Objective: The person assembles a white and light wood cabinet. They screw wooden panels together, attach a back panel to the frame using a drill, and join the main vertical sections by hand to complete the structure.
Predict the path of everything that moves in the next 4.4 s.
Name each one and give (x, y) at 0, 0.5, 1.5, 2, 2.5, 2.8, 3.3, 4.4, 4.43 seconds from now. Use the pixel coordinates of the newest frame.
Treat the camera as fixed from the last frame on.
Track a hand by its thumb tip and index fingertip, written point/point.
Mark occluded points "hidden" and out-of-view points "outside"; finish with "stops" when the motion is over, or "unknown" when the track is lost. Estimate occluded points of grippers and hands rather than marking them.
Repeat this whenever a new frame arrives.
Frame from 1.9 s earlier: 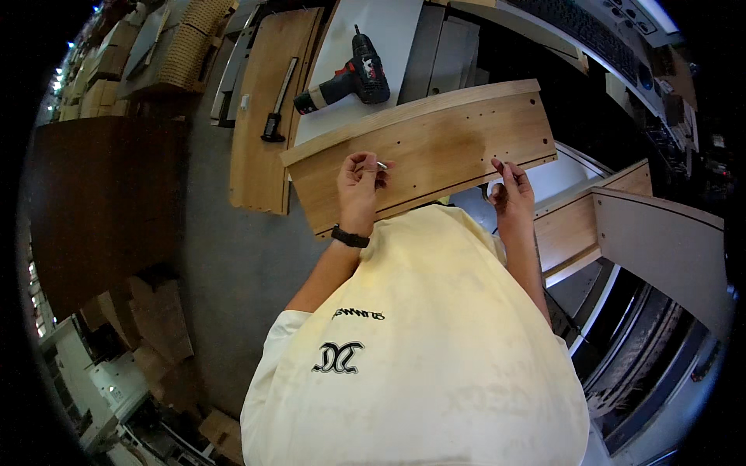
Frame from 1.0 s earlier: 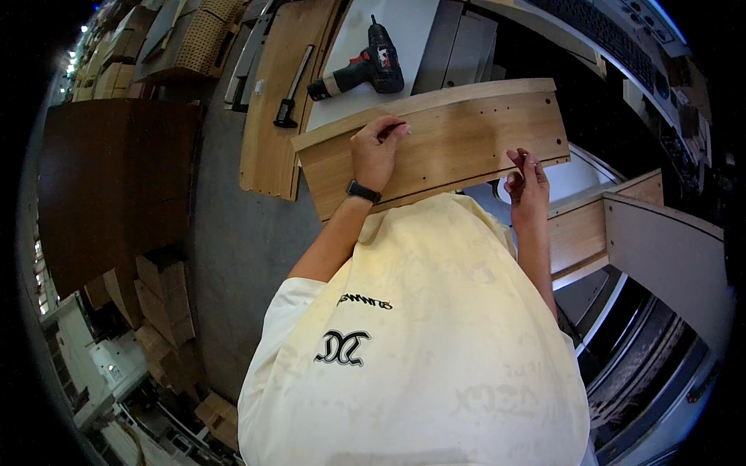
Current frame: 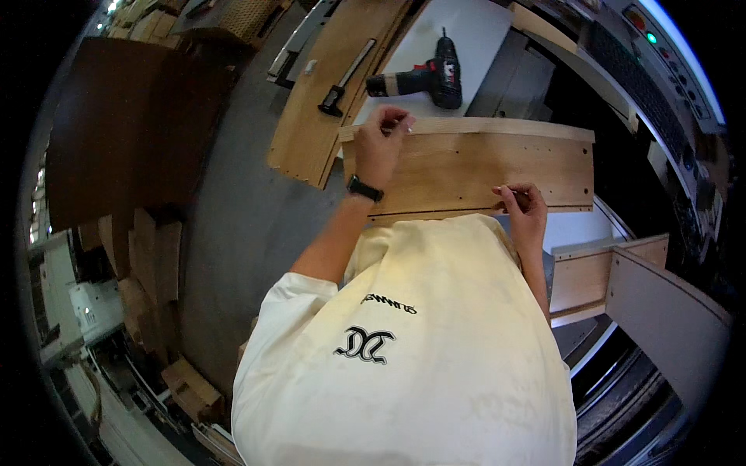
black and red cordless drill: (431, 78) (431, 76) (381, 145) (411, 168) (409, 164) (405, 159) (422, 150) (442, 138) (442, 139)
small metal connector screw: (498, 191) (502, 189) (453, 150) (455, 152) (453, 151) (451, 149) (451, 150) hidden hidden
left hand: (413, 122)/(409, 113) (411, 87)/(410, 68) (399, 166)/(390, 154) (420, 198)/(418, 190) (420, 195)/(420, 184) (417, 192)/(417, 179) (433, 182)/(428, 172) (452, 171)/(443, 163) (452, 172)/(443, 164)
right hand: (505, 189)/(508, 189) (500, 189)/(506, 187) (456, 154)/(461, 148) (457, 158)/(461, 150) (453, 159)/(457, 152) (453, 156)/(458, 150) (454, 156)/(459, 150) (448, 157)/(455, 139) (448, 157)/(455, 138)

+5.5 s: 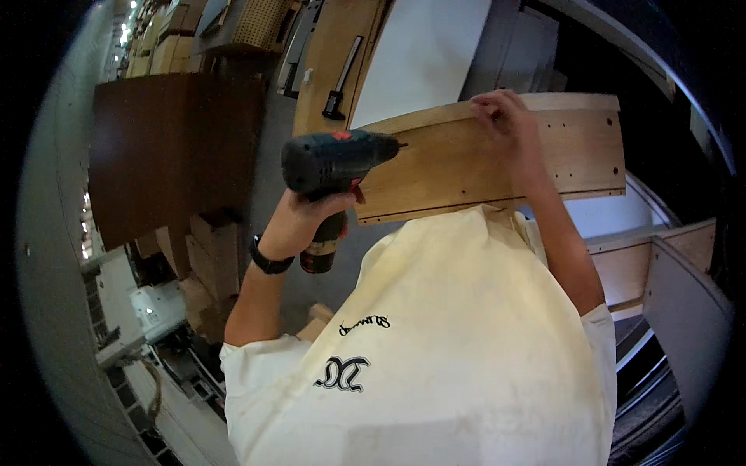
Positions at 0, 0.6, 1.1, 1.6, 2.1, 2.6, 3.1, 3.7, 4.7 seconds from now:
black and red cordless drill: (329, 172) (310, 204) (308, 204) (320, 207) (327, 219) (358, 214) (368, 214) (399, 231) (412, 223)
small metal connector screw: hidden (453, 98) (426, 114) (409, 95) (452, 106) (468, 198) stops
left hand: (354, 198)/(354, 184) (326, 215)/(330, 203) (324, 215)/(329, 202) (338, 227)/(341, 208) (349, 238)/(350, 219) (377, 238)/(378, 223) (382, 242)/(385, 230) (417, 263)/(419, 242) (429, 256)/(430, 236)
right hand: (475, 114)/(477, 100) (456, 103)/(451, 96) (431, 108)/(424, 101) (426, 93)/(425, 78) (459, 114)/(463, 107) (475, 202)/(480, 194) (472, 203)/(480, 197) (462, 198)/(470, 190) (465, 199)/(471, 193)

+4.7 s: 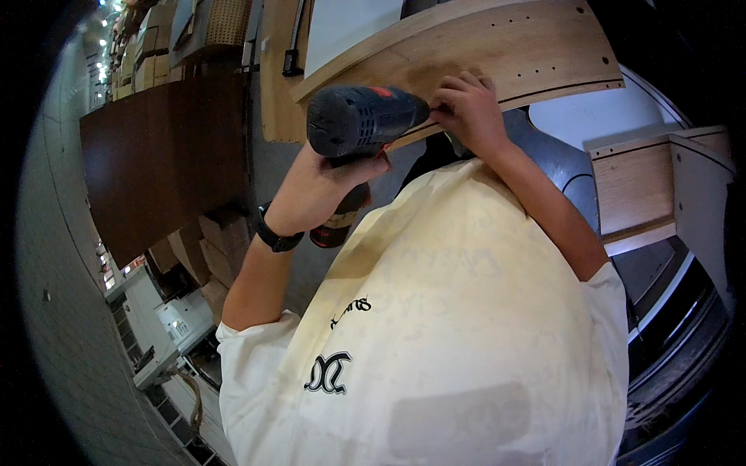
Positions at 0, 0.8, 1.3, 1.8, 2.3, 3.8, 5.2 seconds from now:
black and red cordless drill: (356, 130) (362, 123) (377, 115) (387, 116) (385, 112) (397, 120) (335, 4)
left hand: (385, 165)/(384, 144) (386, 158)/(383, 141) (398, 151)/(398, 135) (406, 150)/(404, 138) (402, 148)/(398, 137) (419, 144)/(412, 144) (334, 26)/outside
right hand: (436, 115)/(441, 106) (427, 116)/(437, 106) (427, 114)/(435, 103) (432, 130)/(424, 83) (433, 138)/(421, 83) (456, 104)/(430, 70) (475, 100)/(474, 102)

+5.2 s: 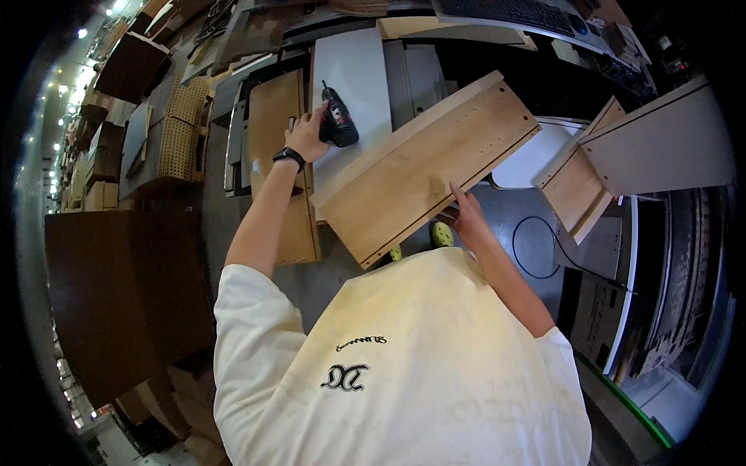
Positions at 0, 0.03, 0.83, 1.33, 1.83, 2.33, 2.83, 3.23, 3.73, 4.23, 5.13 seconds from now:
light wood panel with white face and rounded lip: (425, 167) (425, 167) (442, 156) (511, 21) (614, 17) outside hidden (629, 11) hidden hidden hidden
small metal connector screw: hidden hidden hidden (570, 141) (707, 125) hidden hidden hidden hidden hidden hidden
small metal connector screw: hidden hidden hidden (489, 102) (673, 58) hidden hidden hidden hidden hidden hidden
left hand: (328, 145)/(327, 101) (329, 145)/(327, 101) (346, 207)/(340, 185) (413, 259)/(380, 227) (578, 205)/(561, 167) unknown
right hand: (455, 184)/(448, 188) (451, 184)/(445, 189) (463, 187)/(458, 184) (650, 150)/(613, 114) unknown

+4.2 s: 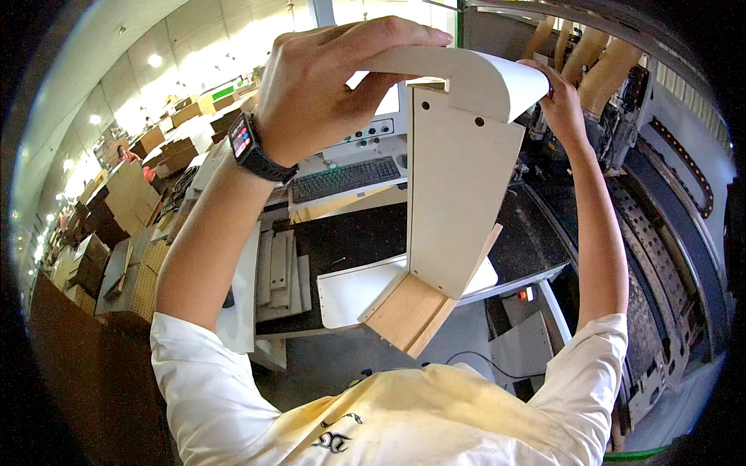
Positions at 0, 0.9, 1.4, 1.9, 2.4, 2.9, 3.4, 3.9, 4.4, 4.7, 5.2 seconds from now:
light wood panel with white face and rounded lip: (484, 76) (476, 93) (474, 92) (476, 84) (474, 89) (473, 122) (482, 123) (489, 131) (461, 153) (454, 167) (443, 159)
left hand: (406, 63)/(449, 42) (403, 90)/(449, 71) (396, 94)/(439, 71) (388, 94)/(409, 59) (381, 98)/(405, 68) (400, 132)/(439, 120) (398, 145)/(432, 119) (409, 152)/(444, 128) (423, 165)/(435, 125) (420, 167)/(422, 120) (405, 167)/(409, 115)
right hand: (529, 84)/(523, 62) (524, 95)/(513, 71) (527, 99)/(516, 74) (523, 96)/(518, 74) (524, 99)/(518, 78) (526, 108)/(516, 84) (515, 104)/(511, 82) (559, 122)/(548, 118) (535, 106)/(504, 104) (553, 122)/(547, 115) (531, 147)/(555, 109)

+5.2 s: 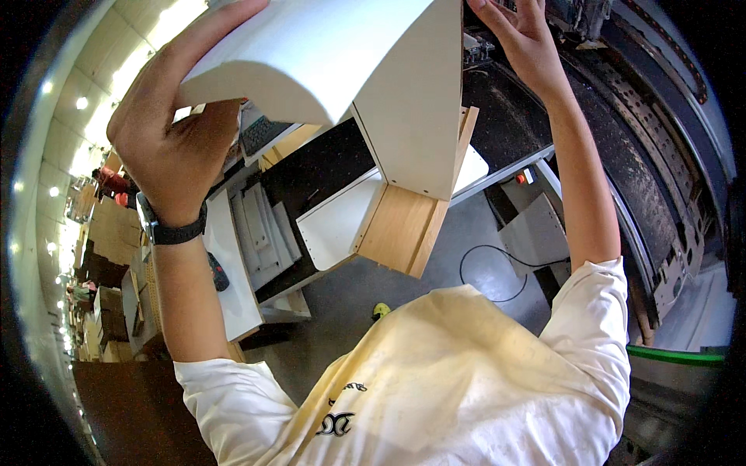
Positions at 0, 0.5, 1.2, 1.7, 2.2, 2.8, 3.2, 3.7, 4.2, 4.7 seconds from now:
light wood panel with white face and rounded lip: (321, 41) (311, 33) (275, 28) (281, 28) (274, 42) (277, 56) (314, 37) (345, 4) (357, 17) outside
left hand: (267, 77)/(239, 12) (244, 69)/(231, 20) (215, 87)/(171, 47) (228, 75)/(197, 19) (239, 93)/(197, 31) (255, 96)/(219, 30) (268, 91)/(230, 24) (273, 87)/(257, 23) (268, 71)/(275, 17) (265, 28)/(258, 14)
right hand: outside (513, 48)/(522, 21) (491, 207)/(490, 196) (489, 242)/(488, 232) (487, 230)/(486, 221) (482, 229)/(481, 219) (482, 156)/(491, 133) (489, 10)/outside (432, 3)/outside outside

